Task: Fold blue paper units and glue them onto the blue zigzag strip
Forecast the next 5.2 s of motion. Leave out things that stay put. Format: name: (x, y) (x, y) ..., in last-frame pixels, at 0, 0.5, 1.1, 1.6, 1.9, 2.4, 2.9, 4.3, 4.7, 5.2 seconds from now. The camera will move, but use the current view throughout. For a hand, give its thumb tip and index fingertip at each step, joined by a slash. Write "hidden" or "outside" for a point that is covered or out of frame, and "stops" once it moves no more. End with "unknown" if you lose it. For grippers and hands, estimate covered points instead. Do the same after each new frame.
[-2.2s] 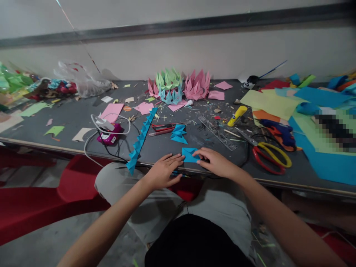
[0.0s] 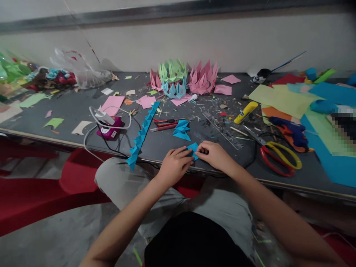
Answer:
folded blue paper square: (193, 150) (193, 151) (194, 152) (193, 150) (193, 151) (192, 149) (191, 149) (200, 156) (202, 162) (211, 164)
left hand: (192, 162)/(194, 159) (194, 171)/(196, 164) (194, 170)/(196, 165) (192, 159)/(195, 158) (191, 159)/(192, 155) (190, 158)/(188, 147) (190, 155)/(187, 142) (196, 153)/(198, 154) (199, 159)/(201, 161) (207, 161)/(207, 160)
right hand: (196, 153)/(199, 156) (196, 157)/(198, 155) (204, 155)/(201, 152) (198, 155)/(197, 155) (198, 155)/(195, 152) (193, 153)/(196, 149) (196, 150)/(195, 151) (206, 152)/(204, 155) (208, 159)/(205, 162) (220, 160)/(216, 163)

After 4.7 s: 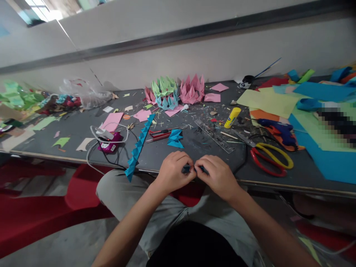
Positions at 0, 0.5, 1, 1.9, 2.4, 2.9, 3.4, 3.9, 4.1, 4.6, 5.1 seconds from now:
folded blue paper square: (192, 169) (200, 170) (202, 169) (197, 167) (196, 166) (198, 172) (200, 169) (198, 163) (198, 163) (193, 160) (194, 162)
left hand: (190, 166)/(192, 168) (196, 168)/(197, 167) (196, 170)/(197, 173) (196, 163)/(197, 163) (194, 163)/(196, 165) (190, 167)/(193, 169) (191, 166)/(193, 162) (195, 163)/(196, 163) (195, 164)/(197, 164) (184, 158)/(186, 159) (189, 163)/(190, 162)
right hand: (197, 166)/(196, 169) (207, 166)/(205, 169) (212, 164)/(209, 167) (202, 163)/(201, 165) (201, 162)/(200, 165) (204, 168)/(203, 172) (208, 165)/(208, 168) (202, 160)/(199, 162) (203, 160)/(201, 162) (204, 159)/(202, 157) (199, 162)/(196, 162)

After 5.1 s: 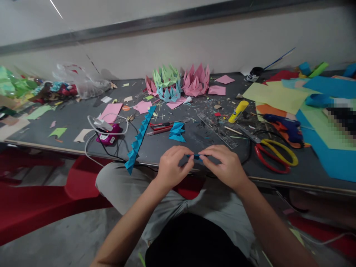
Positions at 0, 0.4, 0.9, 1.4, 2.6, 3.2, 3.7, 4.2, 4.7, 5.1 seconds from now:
folded blue paper square: (196, 156) (192, 162) (192, 165) (199, 161) (195, 158) (197, 158) (196, 158) (193, 151) (189, 151) (186, 154)
left hand: (191, 157)/(193, 156) (192, 160)/(194, 161) (190, 161)/(191, 163) (194, 161)/(195, 159) (190, 157)/(193, 156) (181, 153)/(184, 154) (193, 156)/(194, 157) (185, 150)/(186, 152) (184, 154)/(184, 149) (182, 156)/(183, 149)
right hand: (202, 156)/(199, 156) (198, 161)/(197, 162) (198, 163)/(196, 165) (204, 159)/(202, 160) (199, 157)/(197, 158) (204, 156)/(201, 158) (199, 153)/(196, 156) (200, 154)/(202, 145) (191, 155)/(191, 141) (193, 149)/(188, 148)

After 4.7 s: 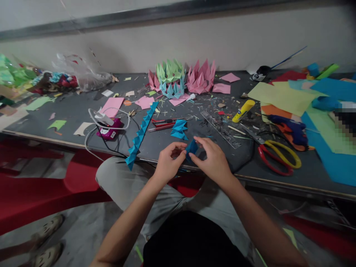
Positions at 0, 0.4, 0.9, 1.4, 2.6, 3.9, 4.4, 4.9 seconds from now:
folded blue paper square: (192, 148) (188, 152) (193, 157) (192, 158) (190, 161) (189, 151) stops
left hand: (186, 152)/(187, 147) (184, 154)/(186, 147) (184, 151)/(186, 151) (185, 151)/(186, 150) (183, 151)/(187, 152) (183, 156)/(182, 151) (183, 163)/(183, 157) (184, 168)/(183, 159)
right hand: (193, 153)/(194, 138) (195, 147)/(191, 146) (191, 148)/(188, 148) (191, 147)/(187, 149) (195, 154)/(189, 154) (188, 160)/(190, 152) (188, 158)/(189, 154) (191, 157)/(191, 153)

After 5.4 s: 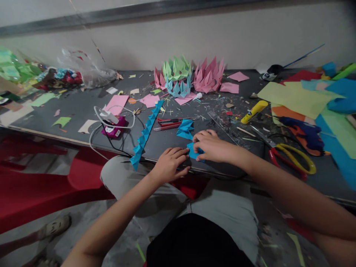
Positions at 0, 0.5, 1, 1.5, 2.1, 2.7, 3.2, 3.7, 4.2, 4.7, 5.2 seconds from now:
left hand: (189, 168)/(190, 159) (191, 167)/(191, 161) (195, 159)/(196, 159) (195, 159)/(197, 159) (196, 166)/(196, 162) (192, 172)/(196, 163) (192, 173)/(195, 162) (195, 177)/(195, 164) (186, 154)/(184, 151) (182, 148)/(187, 153) (191, 163)/(191, 161)
right hand: (197, 158)/(197, 156) (203, 159)/(201, 161) (202, 156)/(201, 159) (202, 155)/(204, 159) (201, 156)/(205, 158) (206, 156)/(207, 156) (206, 156)/(208, 157) (201, 149)/(202, 148) (201, 158)/(200, 156) (197, 153)/(187, 152) (199, 158)/(196, 160)

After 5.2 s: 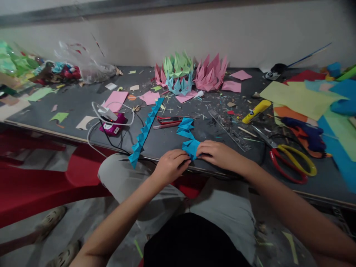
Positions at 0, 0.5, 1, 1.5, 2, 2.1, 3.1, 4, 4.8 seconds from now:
right hand: (199, 157)/(195, 159) (203, 160)/(201, 163) (202, 156)/(203, 159) (201, 155)/(203, 159) (199, 158)/(204, 158) (200, 158)/(204, 158) (198, 157)/(195, 157) stops

